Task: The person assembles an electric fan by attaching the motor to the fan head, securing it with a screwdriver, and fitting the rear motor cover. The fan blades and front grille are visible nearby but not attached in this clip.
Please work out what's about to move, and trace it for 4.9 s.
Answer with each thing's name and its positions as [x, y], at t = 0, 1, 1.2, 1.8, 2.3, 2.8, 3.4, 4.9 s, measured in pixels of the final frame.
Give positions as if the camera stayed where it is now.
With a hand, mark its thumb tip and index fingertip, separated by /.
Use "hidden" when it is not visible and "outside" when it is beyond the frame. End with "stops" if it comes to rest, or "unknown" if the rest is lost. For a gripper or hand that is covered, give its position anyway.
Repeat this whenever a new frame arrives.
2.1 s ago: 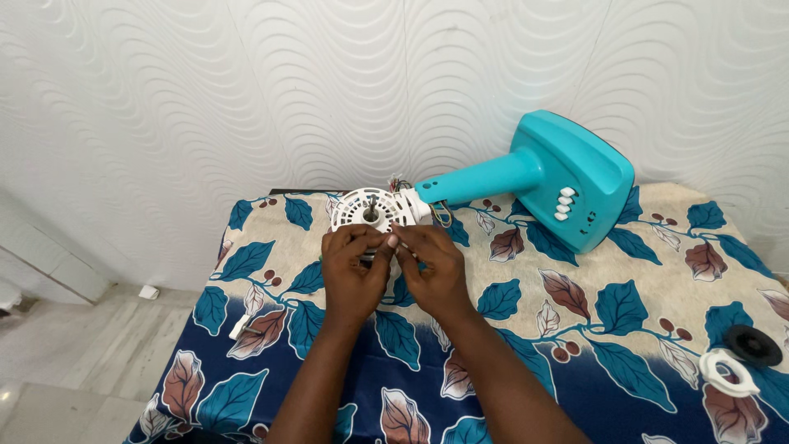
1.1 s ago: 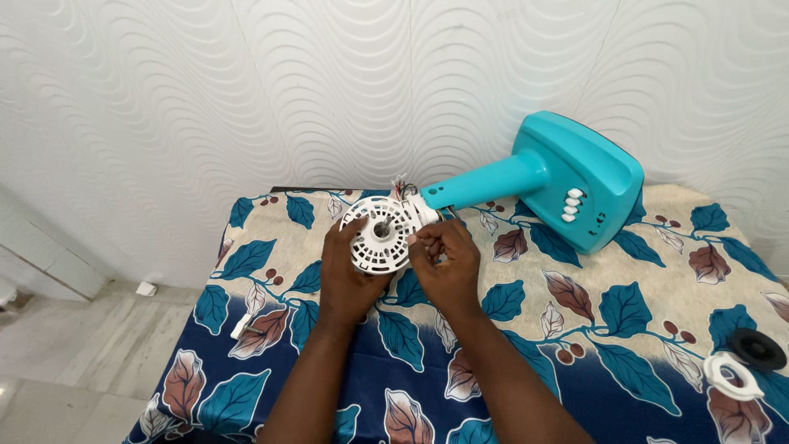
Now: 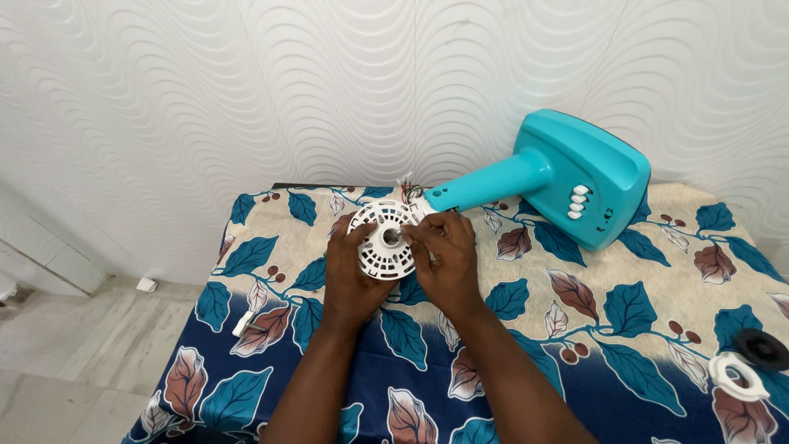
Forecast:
left hand: [403, 267]/[372, 224] [404, 264]/[370, 224] [403, 264]/[371, 224] [404, 264]/[370, 224] [402, 265]/[372, 224] [385, 254]/[352, 204] [382, 255]/[355, 206] [392, 266]/[361, 219]
right hand: [412, 240]/[404, 226] [408, 246]/[412, 233] [409, 245]/[413, 235] [406, 245]/[409, 236] [413, 247]/[416, 234] [371, 332]/[360, 300] [360, 325]/[351, 304] [421, 242]/[445, 215]

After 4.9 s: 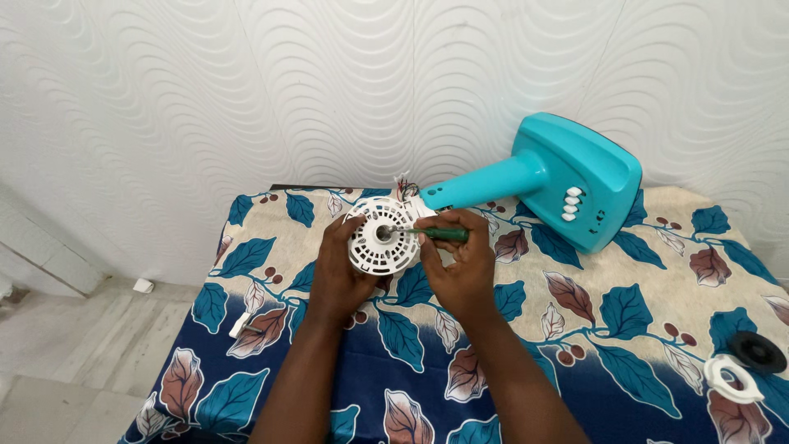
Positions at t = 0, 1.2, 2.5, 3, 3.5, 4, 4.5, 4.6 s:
green-handled screwdriver: [436, 232] [421, 216] [440, 232] [432, 233] [443, 246] [443, 229] [434, 235] [433, 235]
right hand: [420, 240]/[444, 214] [407, 220]/[418, 193] [427, 237]/[432, 225] [419, 234]/[427, 226] [421, 227]/[444, 260] [429, 239]/[430, 223] [423, 243]/[421, 228] [422, 242]/[421, 228]

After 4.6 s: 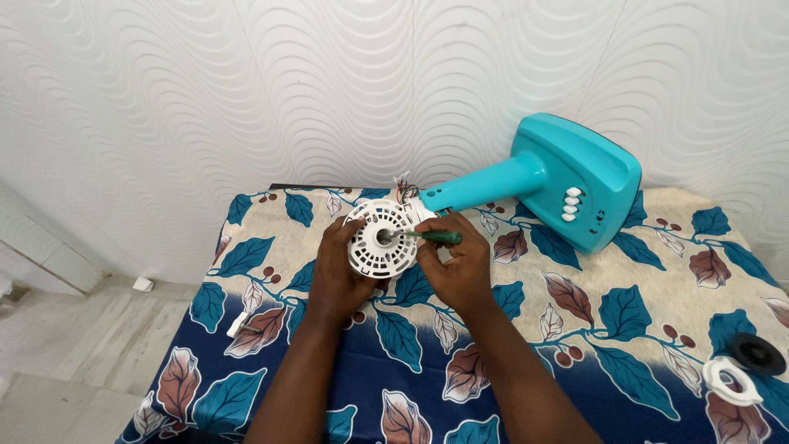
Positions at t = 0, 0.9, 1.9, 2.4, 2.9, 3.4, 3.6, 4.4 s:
green-handled screwdriver: [432, 236] [437, 233] [439, 241] [440, 232] [435, 237] [435, 232] [440, 251] [451, 241]
right hand: [421, 242]/[420, 229] [427, 239]/[429, 227] [415, 224]/[441, 257] [427, 233]/[426, 225] [420, 241]/[423, 234] [418, 231]/[426, 233] [414, 229]/[445, 260] [428, 228]/[430, 228]

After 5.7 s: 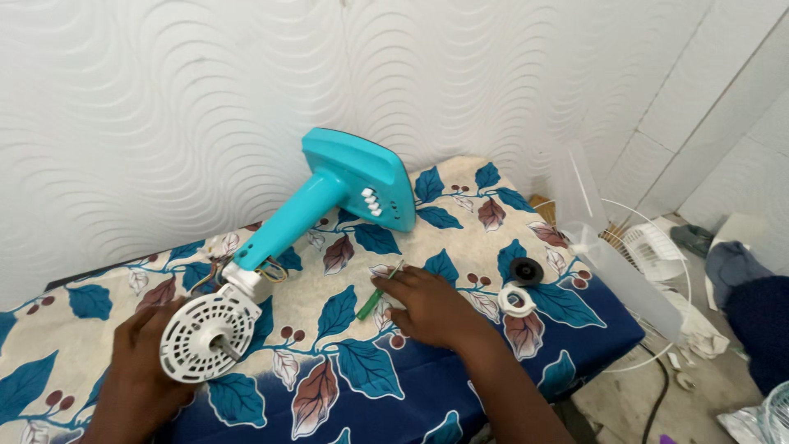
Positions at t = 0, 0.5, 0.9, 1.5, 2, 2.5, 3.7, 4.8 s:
teal table fan body with motor: [300, 215] [232, 246] stops
green-handled screwdriver: [376, 295] [340, 302] [180, 409] stops
white wire fan grille: [610, 284] [610, 284] [610, 284] [610, 284] [610, 284] [515, 281] [534, 220] [440, 273]
translucent three-blade fan propeller: [584, 238] [584, 238] [584, 238] [584, 238] [584, 238] [552, 377] [532, 283] [444, 345]
left hand: [197, 377]/[180, 304] [111, 420]/[111, 366] [173, 372]/[175, 340] [535, 384]/[521, 291] [526, 433]/[528, 399] [526, 438]/[506, 395] [406, 324]/[417, 294] [392, 417]/[398, 350]
right hand: [390, 316]/[375, 280] [377, 324]/[357, 299] [383, 302]/[375, 281] [614, 202]/[615, 206] [617, 217]/[623, 224] [609, 239]/[605, 247] [651, 223]/[629, 242] [597, 223]/[559, 246]

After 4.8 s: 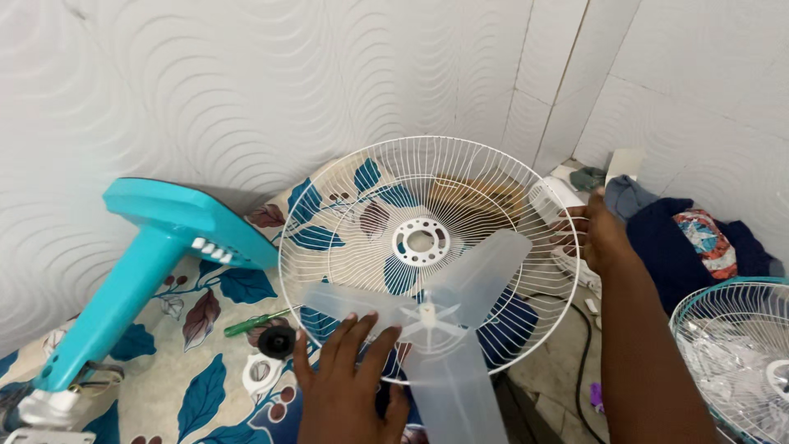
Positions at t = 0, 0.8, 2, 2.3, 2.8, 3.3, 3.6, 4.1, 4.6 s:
teal table fan body with motor: [125, 291] [125, 291] [125, 291] [125, 291] [125, 291] [447, 170] [448, 143] [424, 83] [448, 128]
white wire fan grille: [423, 245] [689, 218] stops
translucent three-blade fan propeller: [428, 321] [719, 265] stops
white plastic rear motor cover: [557, 202] [592, 173] [497, 197] [457, 227] [442, 248] [472, 206] [479, 180] [480, 115] [465, 176]
left hand: [391, 396]/[393, 330] [311, 435]/[317, 395] [443, 323]/[443, 287] [400, 314]/[407, 288] [392, 322]/[365, 274] [397, 265]/[379, 220] [383, 233]/[371, 193] [372, 178]/[348, 153] [369, 223]/[357, 198]
right hand: [595, 192]/[557, 218] [608, 180]/[606, 176] [532, 222]/[532, 204] [489, 245]/[486, 228] [474, 246]/[468, 238] [497, 208]/[497, 187] [491, 191]/[487, 165] [475, 127]/[463, 101] [459, 198]/[447, 176]

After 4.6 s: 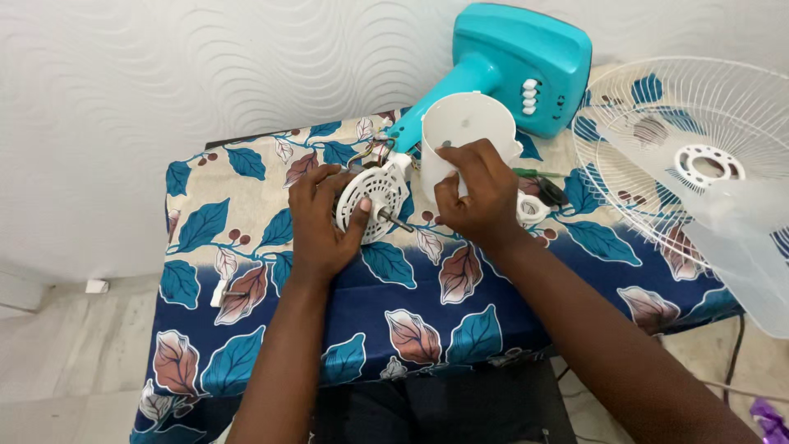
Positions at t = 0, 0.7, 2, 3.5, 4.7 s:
teal table fan body with motor: [446, 96] [451, 93] [469, 96] [482, 119] [484, 121]
white plastic rear motor cover: [469, 142] [473, 141] [472, 154] [355, 145] [260, 191]
left hand: [368, 203]/[354, 178] [373, 202]/[357, 180] [383, 205]/[370, 184] [364, 215]/[276, 167] [203, 214]/[217, 203]
right hand: [462, 171]/[448, 148] [460, 179]/[448, 155] [436, 187]/[431, 163] [364, 214]/[372, 195] [408, 173]/[402, 188]

